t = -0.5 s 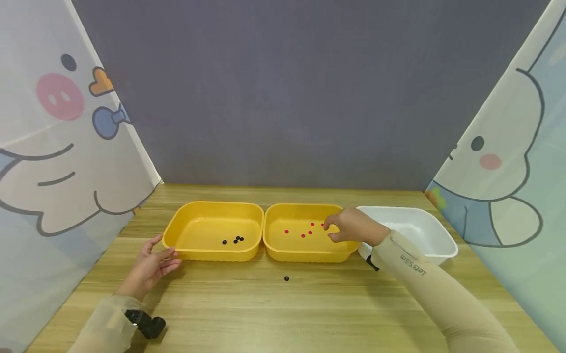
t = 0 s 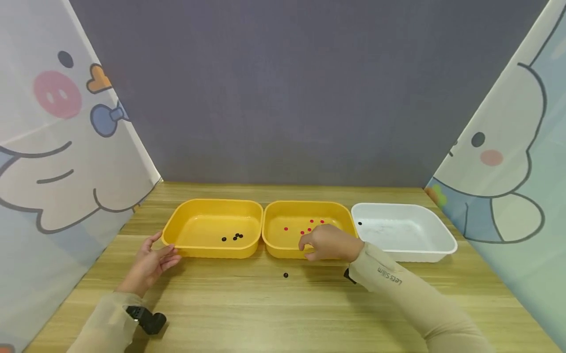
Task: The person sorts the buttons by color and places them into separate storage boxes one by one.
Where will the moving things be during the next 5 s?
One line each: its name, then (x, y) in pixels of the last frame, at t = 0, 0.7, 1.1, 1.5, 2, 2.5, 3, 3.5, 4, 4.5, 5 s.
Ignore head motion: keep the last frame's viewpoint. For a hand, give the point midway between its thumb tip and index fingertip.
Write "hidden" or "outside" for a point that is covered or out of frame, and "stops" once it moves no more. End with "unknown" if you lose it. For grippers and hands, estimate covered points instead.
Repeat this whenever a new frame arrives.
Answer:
small black button: (286, 276) (286, 276) (286, 277) (286, 276) (292, 279) (292, 282) (292, 281) (301, 268) (317, 252) (330, 241) (343, 228)
right hand: (305, 258) (295, 283) (291, 285) (291, 286) (297, 286) (297, 289) (298, 286) (305, 275) (320, 258) (334, 247) (347, 234)

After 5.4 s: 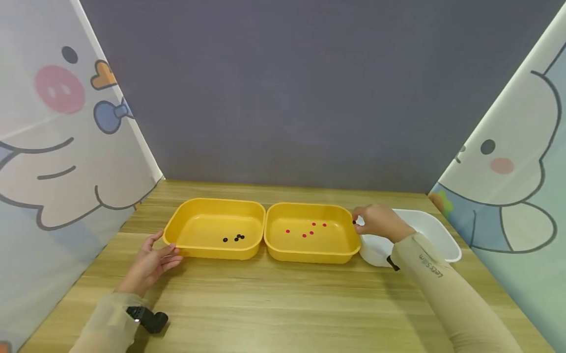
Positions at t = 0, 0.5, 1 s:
small black button: (355, 222) (361, 218) (367, 211)
right hand: (357, 227) (366, 223) (371, 216)

